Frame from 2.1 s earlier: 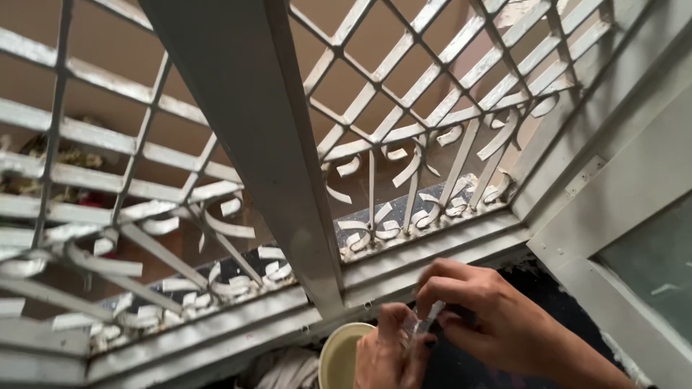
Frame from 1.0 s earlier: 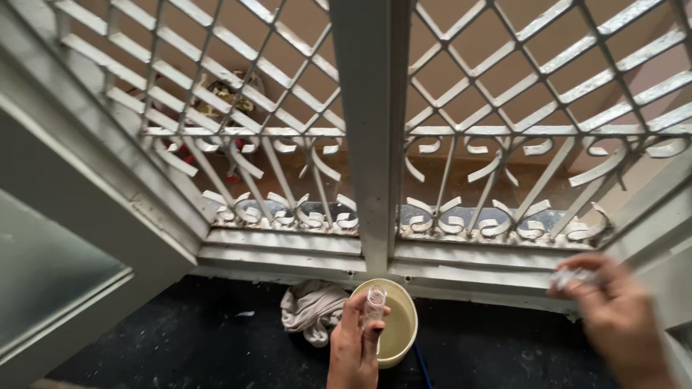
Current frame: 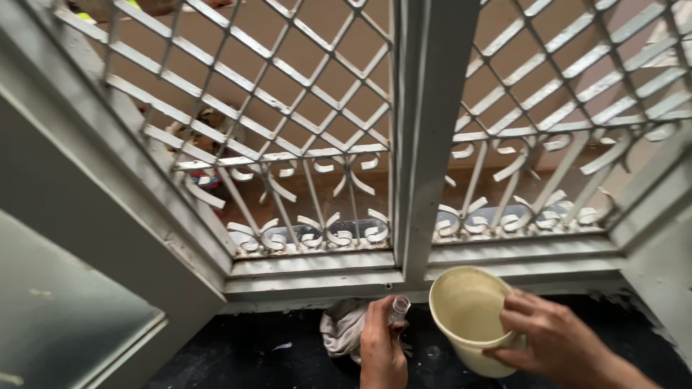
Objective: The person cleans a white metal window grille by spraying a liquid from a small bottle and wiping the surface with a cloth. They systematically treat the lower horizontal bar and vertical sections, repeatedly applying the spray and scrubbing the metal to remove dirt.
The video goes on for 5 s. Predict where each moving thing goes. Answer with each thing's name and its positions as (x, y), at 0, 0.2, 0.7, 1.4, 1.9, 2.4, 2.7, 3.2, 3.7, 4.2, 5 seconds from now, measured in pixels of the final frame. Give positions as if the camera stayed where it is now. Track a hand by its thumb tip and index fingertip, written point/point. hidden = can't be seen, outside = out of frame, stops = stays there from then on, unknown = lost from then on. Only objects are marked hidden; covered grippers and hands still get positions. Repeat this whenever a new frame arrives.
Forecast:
small clear plastic spray bottle: (398, 317) (414, 321) (449, 322) (453, 323) (455, 322) (457, 321) (457, 321) (451, 319) (396, 309) (469, 307) (516, 266)
white spray nozzle with dip tube: (537, 348) (537, 348) (537, 348) (537, 348) (537, 348) (537, 348) (537, 348) (537, 348) (537, 348) (595, 321) outside
cream plastic mug: (476, 319) (503, 303) (515, 300) (515, 296) (515, 293) (516, 294) (514, 293) (518, 289) (458, 338) stops
left hand: (390, 332)/(398, 297) (403, 340)/(415, 304) (431, 343)/(451, 309) (437, 341)/(452, 311) (439, 339)/(454, 311) (442, 339)/(455, 310) (440, 339)/(455, 307) (439, 332)/(452, 304) (383, 323)/(394, 292) (463, 311)/(469, 286) (501, 279)/(514, 248)
right hand: (493, 354)/(506, 331) (537, 350)/(553, 320) (558, 347)/(575, 305) (570, 337)/(586, 303) (575, 336)/(587, 301) (574, 338)/(588, 303) (575, 341)/(589, 306) (568, 335)/(581, 303) (463, 388)/(478, 371) (508, 357)/(502, 324) outside

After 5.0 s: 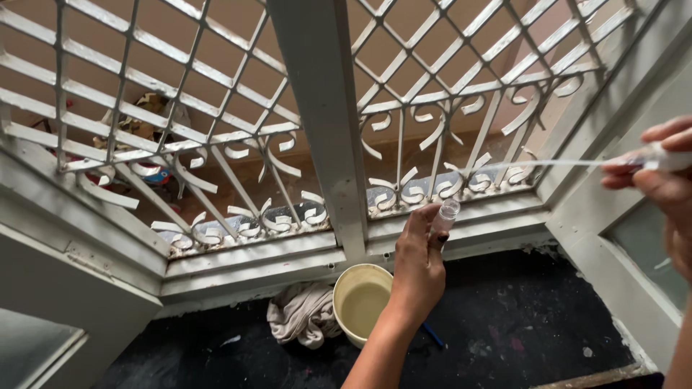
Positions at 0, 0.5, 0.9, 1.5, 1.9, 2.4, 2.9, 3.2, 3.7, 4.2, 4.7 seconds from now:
small clear plastic spray bottle: (443, 224) (437, 235) (469, 240) (477, 249) (481, 245) (492, 239) (471, 244) (471, 243) (478, 255) (473, 250) (514, 237)
white spray nozzle with dip tube: (662, 160) (596, 173) (490, 203) (501, 218) (502, 215) (517, 206) (496, 202) (478, 217) (487, 223) (481, 211) (529, 179)
left hand: (431, 239)/(439, 207) (428, 248)/(437, 217) (467, 250)/(466, 223) (469, 244)/(478, 229) (475, 244)/(479, 228) (485, 241)/(495, 229) (474, 225)/(474, 221) (476, 231)/(472, 224) (470, 248)/(464, 236) (479, 258)/(458, 244) (452, 245)/(440, 228)
right hand: (640, 172)/(648, 146) (585, 188)/(584, 168) (493, 219)/(482, 188) (498, 247)/(483, 194) (515, 221)/(500, 171) (532, 205)/(514, 163) (503, 210)/(472, 207) (496, 213)/(465, 218) (514, 225)/(476, 205) (500, 223)/(489, 188) (526, 195)/(533, 159)

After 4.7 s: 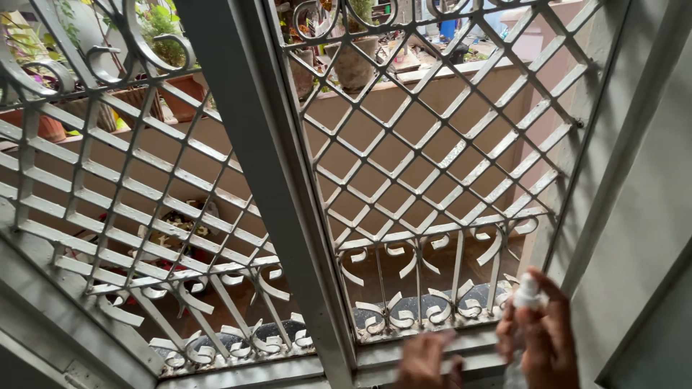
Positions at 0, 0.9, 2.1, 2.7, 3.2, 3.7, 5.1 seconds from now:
white spray nozzle with dip tube: (527, 292) (435, 171) outside outside outside outside (512, 40)
left hand: (459, 357)/(447, 336) (413, 209)/(393, 163) (427, 187)/(412, 154) (425, 190)/(411, 158) (422, 193)/(406, 160) (420, 201)/(404, 168) (412, 214)/(397, 182)
right hand: (523, 311)/(528, 272) (429, 187)/(433, 155) outside outside outside outside (505, 62)/(512, 22)

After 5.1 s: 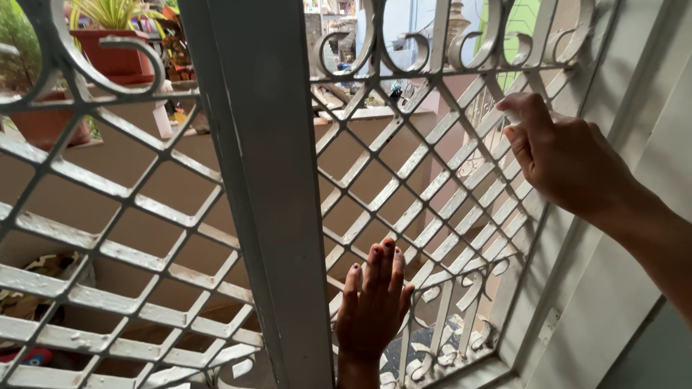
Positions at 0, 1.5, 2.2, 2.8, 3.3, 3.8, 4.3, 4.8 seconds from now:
small clear plastic spray bottle: hidden hidden hidden (562, 360) outside outside outside outside
white spray nozzle with dip tube: (510, 117) (560, 119) (541, 249) (531, 278) (493, 375) (488, 381) (521, 382) (518, 367)
left hand: (412, 284)/(394, 250) (412, 294)/(395, 259) (413, 290)/(398, 259) (419, 292)/(404, 259) (422, 289)/(406, 257) (428, 282)/(408, 253) (426, 284)/(409, 253) (432, 283)/(409, 251)
right hand: (506, 135)/(508, 101) (559, 132)/(568, 106) (538, 258)/(541, 239) (524, 281)/(530, 266) (493, 377)/(488, 354) (484, 381)/(486, 367) (516, 388)/(521, 368) (515, 366)/(522, 354)

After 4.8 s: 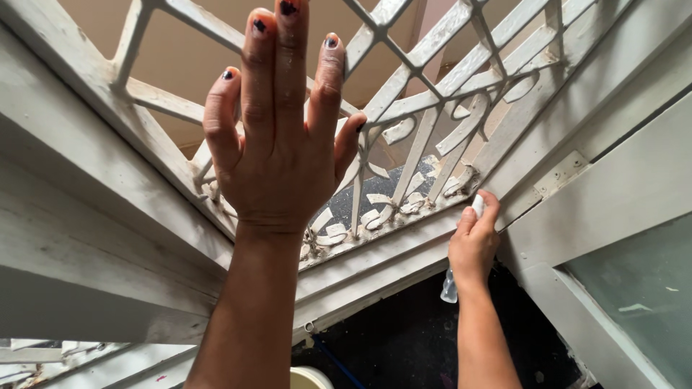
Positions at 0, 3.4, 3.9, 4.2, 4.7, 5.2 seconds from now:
small clear plastic spray bottle: (453, 276) (421, 289) (422, 289) (433, 307) (425, 290) (416, 285)
white spray nozzle with dip tube: (477, 206) (415, 219) (418, 214) (421, 232) (403, 222) (407, 221)
right hand: (474, 206)/(486, 193) (407, 220)/(409, 210) (413, 219)/(414, 206) (416, 236)/(417, 223) (394, 238)/(399, 204) (396, 226)/(403, 204)

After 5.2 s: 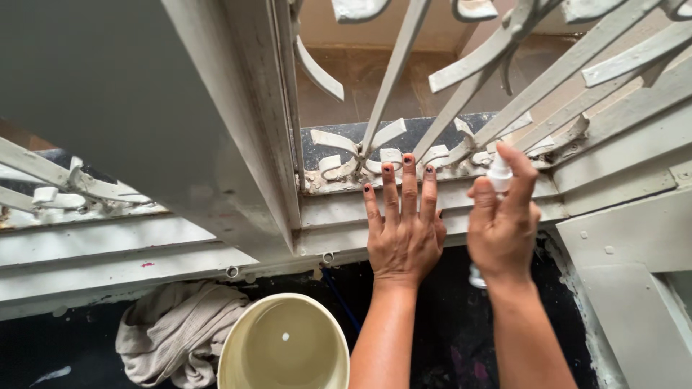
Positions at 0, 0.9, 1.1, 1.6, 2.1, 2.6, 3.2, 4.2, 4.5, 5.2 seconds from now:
small clear plastic spray bottle: (483, 246) (512, 239) (499, 246) (599, 189) (624, 147) (622, 149) (626, 151) (528, 146) (500, 138) (495, 148)
white spray nozzle with dip tube: (500, 171) (531, 154) (522, 165) outside outside outside outside (591, 39) (587, 24) (589, 23)
right hand: (482, 173)/(502, 150) (514, 162)/(528, 140) (509, 168)/(520, 148) outside/(663, 127) outside outside outside outside/(576, 41) outside/(554, 49) outside/(555, 39)

